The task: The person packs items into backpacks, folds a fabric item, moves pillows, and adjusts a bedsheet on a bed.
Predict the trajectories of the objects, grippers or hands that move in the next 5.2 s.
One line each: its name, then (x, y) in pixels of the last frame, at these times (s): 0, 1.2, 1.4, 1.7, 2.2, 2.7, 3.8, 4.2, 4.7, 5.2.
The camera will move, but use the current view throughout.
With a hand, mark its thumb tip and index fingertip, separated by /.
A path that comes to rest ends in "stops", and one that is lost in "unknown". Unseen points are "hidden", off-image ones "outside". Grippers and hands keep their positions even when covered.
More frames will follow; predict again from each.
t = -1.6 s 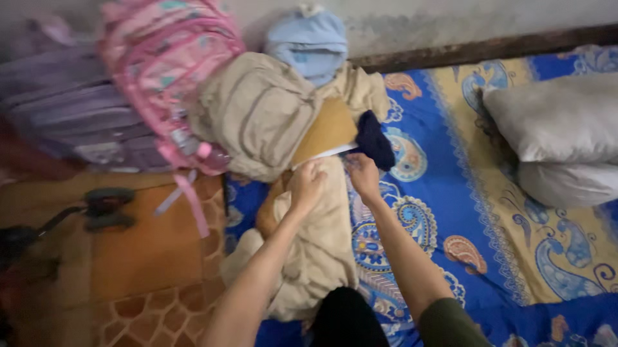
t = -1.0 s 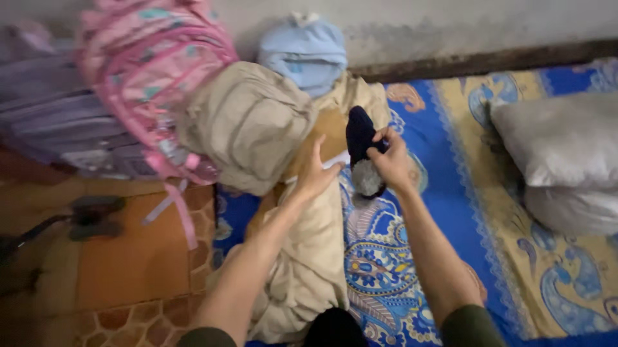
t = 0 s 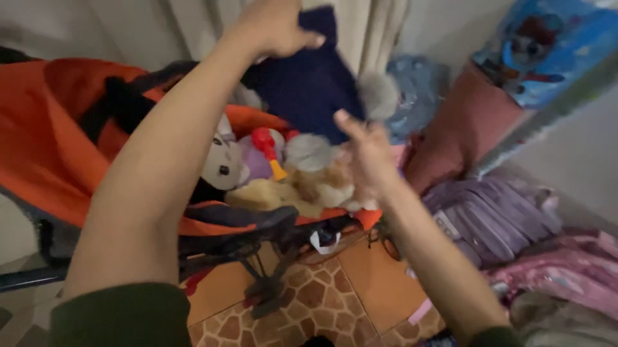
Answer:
brown notebook: outside outside outside outside outside outside outside (482, 319) (350, 303) (301, 251)
left hand: (319, 42)/(300, 21) outside outside outside outside outside (532, 332)/(547, 333) (443, 285)/(454, 280) (337, 295)/(339, 278) (288, 251)/(287, 241)
right hand: (343, 117)/(349, 116) outside outside outside outside outside outside outside/(530, 344) (384, 326)/(383, 314) (338, 258)/(340, 255)

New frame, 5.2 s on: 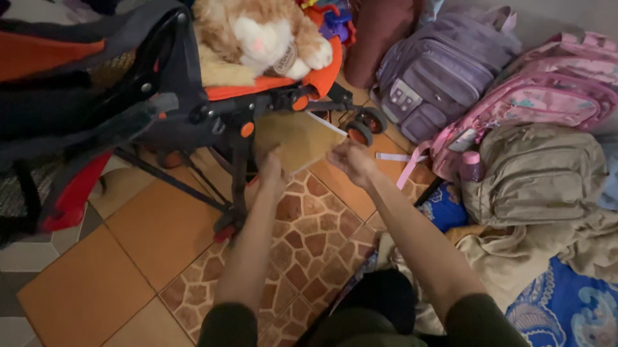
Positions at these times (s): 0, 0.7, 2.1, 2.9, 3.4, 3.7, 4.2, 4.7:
brown notebook: (297, 141) (306, 133) (315, 123) (292, 129) (298, 137) stops
beige backpack: (536, 175) (536, 175) (536, 175) (536, 175) (536, 175) (536, 175) (536, 175) (548, 227)
left hand: (280, 148)/(277, 140) (301, 143)/(300, 136) (270, 138)/(271, 142) (280, 152)/(280, 147) (332, 171)/(323, 173) (397, 170)/(397, 158) (489, 186)/(494, 167) (513, 244)/(520, 226)
right hand: (337, 146)/(338, 144) (318, 139)/(314, 133) (323, 138)/(324, 134) (308, 141)/(303, 134) (326, 149)/(319, 151) (410, 157)/(410, 154) (508, 172)/(525, 139) (522, 250)/(529, 228)

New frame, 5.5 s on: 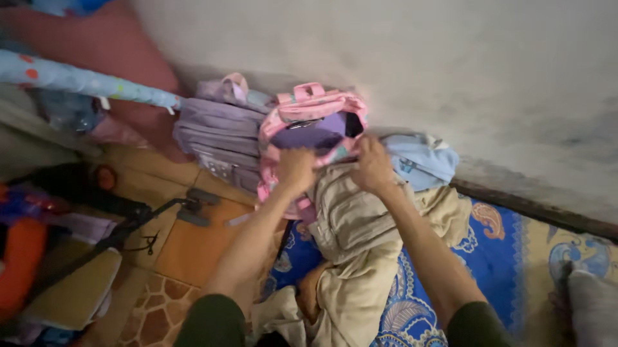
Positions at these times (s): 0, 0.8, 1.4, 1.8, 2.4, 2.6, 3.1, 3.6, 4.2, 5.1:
pink patterned backpack: (311, 140) (302, 168) (305, 175) (304, 174) (259, 194) (211, 210) (188, 237) (187, 261) (183, 270) (157, 318)
left hand: (316, 167)/(312, 157) (292, 208)/(280, 206) (259, 189)/(254, 189) (253, 187)/(257, 198) (181, 206)/(193, 216) (111, 221)/(122, 234) (104, 254)/(117, 262) (84, 261)/(101, 262) (92, 244)/(110, 248) (126, 276)/(135, 272)
right hand: (348, 171)/(358, 141) (345, 169)/(352, 150) (351, 155)/(356, 153) (357, 157)/(357, 159) (364, 166)/(363, 172) (327, 178)/(320, 180) (286, 201)/(285, 205) (282, 209)/(283, 209) (257, 203)/(256, 203) (133, 282)/(129, 271)

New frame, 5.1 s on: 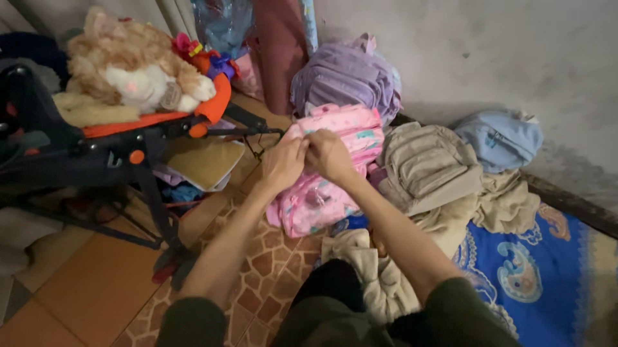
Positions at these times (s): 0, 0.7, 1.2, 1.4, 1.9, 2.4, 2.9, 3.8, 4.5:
pink patterned backpack: (326, 173) (321, 176) (316, 175) (325, 152) (330, 141) stops
white bear-print hat: hidden hidden hidden hidden hidden hidden (400, 143) (452, 69) (256, 63)
left hand: (304, 144)/(301, 149) (304, 170)/(303, 162) (300, 166)/(299, 160) (297, 150)/(284, 139) (326, 138)/(303, 130) (363, 163)/(342, 149) (404, 165)/(401, 151) (451, 115)/(415, 85) (211, 44)/(242, 26)
right hand: (307, 150)/(307, 142) (341, 135)/(343, 140) (346, 154)/(333, 132) (349, 122)/(341, 114) (342, 126)/(335, 109) (386, 136)/(391, 121) (400, 150)/(405, 142) (472, 77)/(483, 72) (317, 68)/(302, 60)

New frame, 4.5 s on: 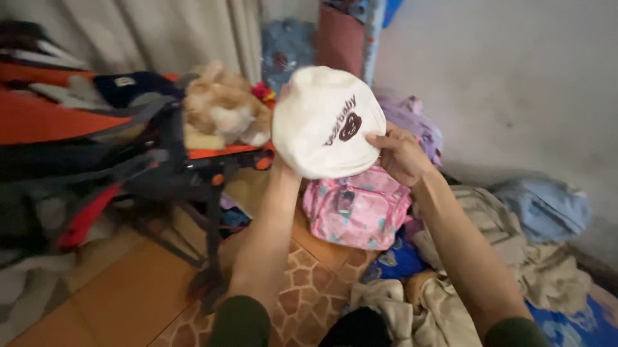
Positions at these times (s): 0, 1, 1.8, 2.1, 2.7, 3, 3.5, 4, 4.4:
beige backpack: (473, 227) (473, 227) (473, 227) (473, 227) (473, 227) (451, 224) (479, 217) (462, 77) (418, 77)
white bear-print hat: (326, 122) outside (151, 116) stops
left hand: (287, 103)/(312, 90) (184, 87)/(192, 71) (299, 125)/(300, 116) (395, 185)/(395, 186) (410, 239)/(409, 240) (409, 240)/(387, 239) (397, 165)/(380, 176) (384, 155)/(386, 160) (373, 154)/(375, 157)
right hand: (374, 129)/(358, 121) (232, 4)/outside (295, 111)/(298, 93) (433, 179)/(443, 172) (450, 210)/(467, 185) (443, 211)/(456, 208) (499, 216)/(495, 211) (490, 78)/(496, 68) (431, 88)/(446, 76)

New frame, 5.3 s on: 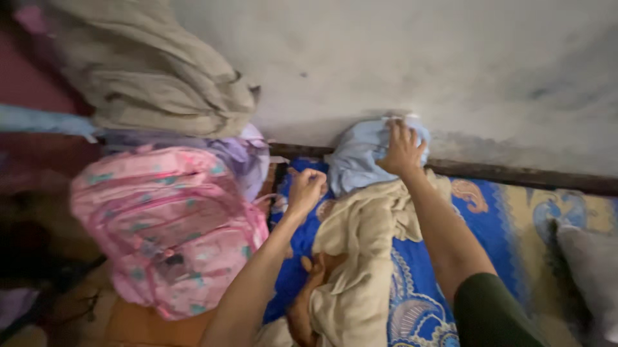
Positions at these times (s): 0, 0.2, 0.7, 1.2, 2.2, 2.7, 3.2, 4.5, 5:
light blue backpack: (375, 156) (374, 158) (349, 195) hidden outside outside hidden hidden hidden
long light blue patterned roll: (46, 121) (46, 121) (46, 121) (46, 121) outside outside outside outside outside
left hand: (323, 176)/(322, 177) (331, 188)/(330, 189) (318, 199)/(312, 194) outside outside outside outside unknown
right hand: (377, 158)/(388, 120) (388, 159)/(390, 132) (401, 151)/(391, 133) outside outside outside outside outside outside

